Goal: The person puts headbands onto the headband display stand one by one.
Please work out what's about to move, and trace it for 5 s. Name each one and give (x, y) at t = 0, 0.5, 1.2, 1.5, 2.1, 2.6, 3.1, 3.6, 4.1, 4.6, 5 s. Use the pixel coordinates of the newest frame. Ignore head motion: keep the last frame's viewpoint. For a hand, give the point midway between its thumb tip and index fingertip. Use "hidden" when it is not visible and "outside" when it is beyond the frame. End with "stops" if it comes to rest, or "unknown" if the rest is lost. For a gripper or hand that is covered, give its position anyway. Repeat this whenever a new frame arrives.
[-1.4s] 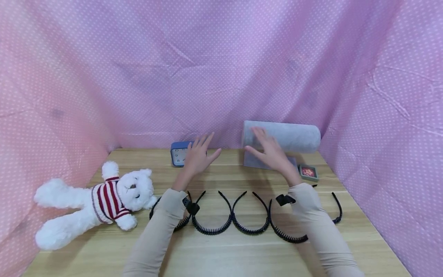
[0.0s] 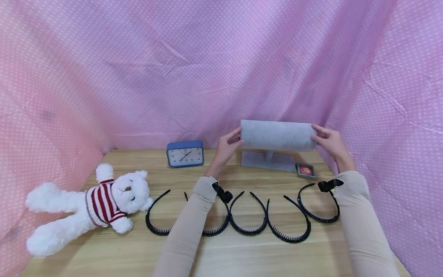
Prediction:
grey headband display stand: (277, 141) (269, 141) (250, 141) (243, 141) (237, 144) stops
left hand: (241, 134) (233, 134) (214, 136) (206, 138) (198, 141) (195, 146) (190, 187) (184, 208) (184, 211) (185, 209) (185, 207)
right hand: (313, 130) (304, 130) (284, 129) (278, 129) (272, 132) (269, 130) stops

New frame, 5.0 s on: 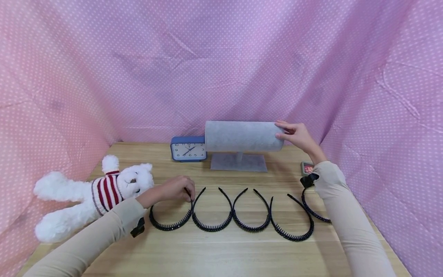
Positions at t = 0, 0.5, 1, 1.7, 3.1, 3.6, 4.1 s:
black toothed headband: (171, 210) (172, 206) (174, 200) (183, 187) (177, 168) (175, 159) (180, 150)
left hand: (189, 202) (187, 193) (186, 183) (187, 169) (162, 158) (155, 153) (159, 150)

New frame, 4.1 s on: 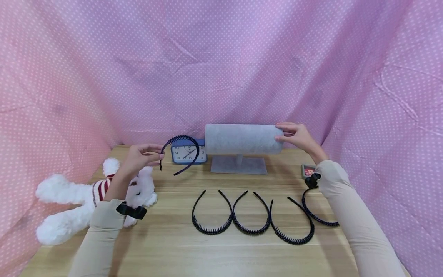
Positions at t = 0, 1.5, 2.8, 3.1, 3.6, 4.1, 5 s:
black toothed headband: (180, 153) (197, 133) (206, 135) stops
left hand: (160, 153) (189, 140) (202, 143) (202, 144) (205, 148) (203, 140) (205, 147)

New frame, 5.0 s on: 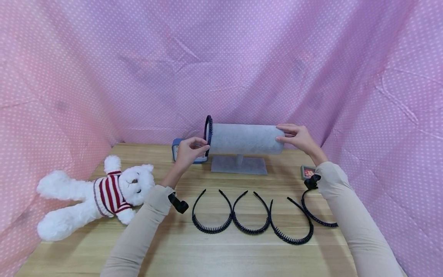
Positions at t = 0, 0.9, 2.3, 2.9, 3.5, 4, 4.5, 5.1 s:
black toothed headband: (209, 135) (215, 135) (216, 138) (218, 140) (216, 140) (217, 140) (226, 141) (234, 141)
left hand: (206, 146) (206, 140) (219, 130) (215, 134) (215, 130) (215, 131) (225, 132) (234, 134)

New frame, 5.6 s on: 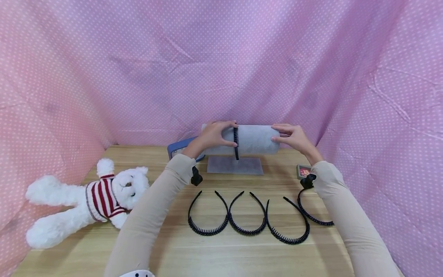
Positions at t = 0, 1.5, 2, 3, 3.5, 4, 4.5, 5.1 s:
black toothed headband: (236, 142) (254, 141) stops
black toothed headband: (208, 215) (208, 215) (208, 215) (208, 215) (208, 215) (208, 214) (200, 219) (194, 221)
left hand: (236, 135) (255, 135) (254, 135) (220, 184) (223, 206) (226, 213) (218, 216) (208, 209)

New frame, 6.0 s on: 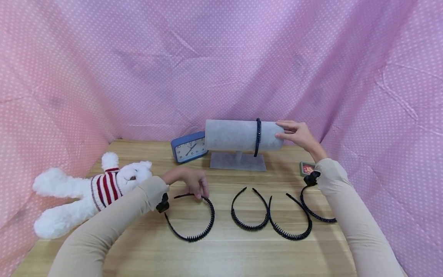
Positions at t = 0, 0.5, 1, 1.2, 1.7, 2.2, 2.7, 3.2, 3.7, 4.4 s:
black toothed headband: (190, 218) (187, 209) (184, 196) (184, 187) (182, 172) (180, 158) (185, 146) (188, 140) (192, 136) (194, 132)
left hand: (201, 199) (192, 189) (183, 179) (178, 173) (169, 162) (162, 154) (168, 146) (172, 140) (178, 136) (183, 132)

